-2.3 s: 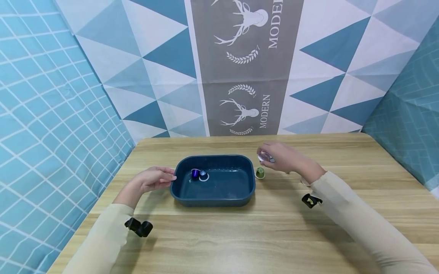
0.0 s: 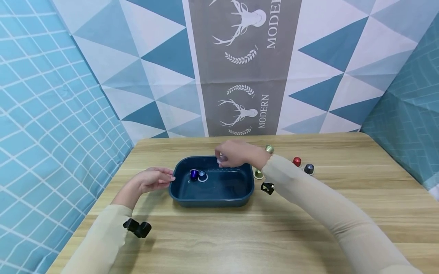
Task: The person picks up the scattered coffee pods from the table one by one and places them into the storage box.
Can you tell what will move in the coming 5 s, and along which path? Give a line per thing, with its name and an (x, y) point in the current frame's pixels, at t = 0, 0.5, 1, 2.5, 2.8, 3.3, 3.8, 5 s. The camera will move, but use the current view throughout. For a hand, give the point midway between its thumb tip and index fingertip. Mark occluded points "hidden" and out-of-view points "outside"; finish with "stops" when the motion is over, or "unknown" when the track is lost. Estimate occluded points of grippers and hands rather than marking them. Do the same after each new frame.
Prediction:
coffee pod with white lid: (222, 158) (215, 160) (212, 167) hidden hidden (211, 173) stops
right hand: (215, 163) (208, 165) (208, 170) (205, 177) (205, 176) (209, 172) (217, 169) (234, 166)

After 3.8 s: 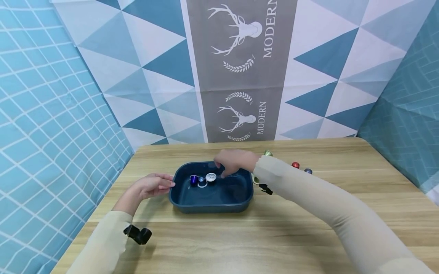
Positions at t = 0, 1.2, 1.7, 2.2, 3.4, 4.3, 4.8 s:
green coffee pod: (257, 180) (257, 180) (257, 180) (257, 180) (257, 175) (258, 169) (259, 167)
right hand: (217, 174) (233, 170) (244, 165) (251, 169) (253, 179) (252, 172) (254, 169)

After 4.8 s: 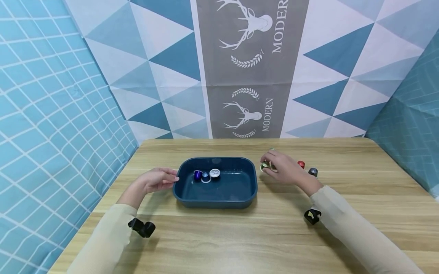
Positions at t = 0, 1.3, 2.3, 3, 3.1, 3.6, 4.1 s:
green coffee pod: (265, 165) (253, 159) (242, 159) (236, 159) (236, 159) (231, 164) (229, 168)
right hand: (259, 167) (246, 161) (236, 161) (229, 162) (228, 162) (225, 166) (223, 169)

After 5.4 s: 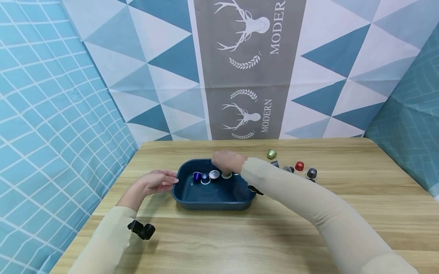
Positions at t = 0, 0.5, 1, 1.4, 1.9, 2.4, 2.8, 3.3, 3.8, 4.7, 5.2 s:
right hand: (220, 172) (217, 173) (216, 174) (216, 173) (224, 168) (241, 166) (260, 167) (280, 169) (294, 175) (304, 184) (302, 185)

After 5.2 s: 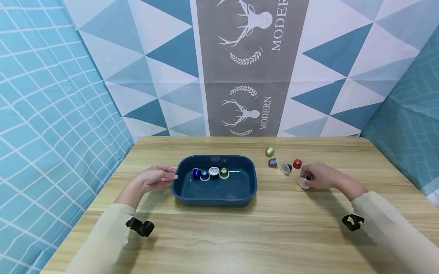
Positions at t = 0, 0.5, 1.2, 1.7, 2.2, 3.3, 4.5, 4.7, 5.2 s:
black coffee pod with silver lid: (305, 181) (298, 180) (287, 178) (285, 169) (280, 166) (267, 159) (246, 162) (242, 162) (236, 163)
right hand: (300, 182) (293, 180) (282, 178) (281, 171) (276, 167) (262, 162) (240, 163) (237, 164) (230, 164)

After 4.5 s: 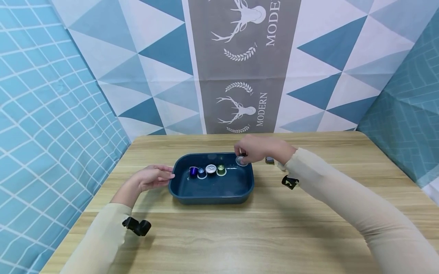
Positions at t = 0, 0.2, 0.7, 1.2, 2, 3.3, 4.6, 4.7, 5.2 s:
black coffee pod with silver lid: (241, 160) (238, 160) (232, 161) (222, 165) (207, 166) (189, 176) (186, 180) stops
right hand: (236, 161) (233, 161) (226, 162) (218, 165) (202, 167) (181, 177) (178, 180) (178, 181) (181, 179)

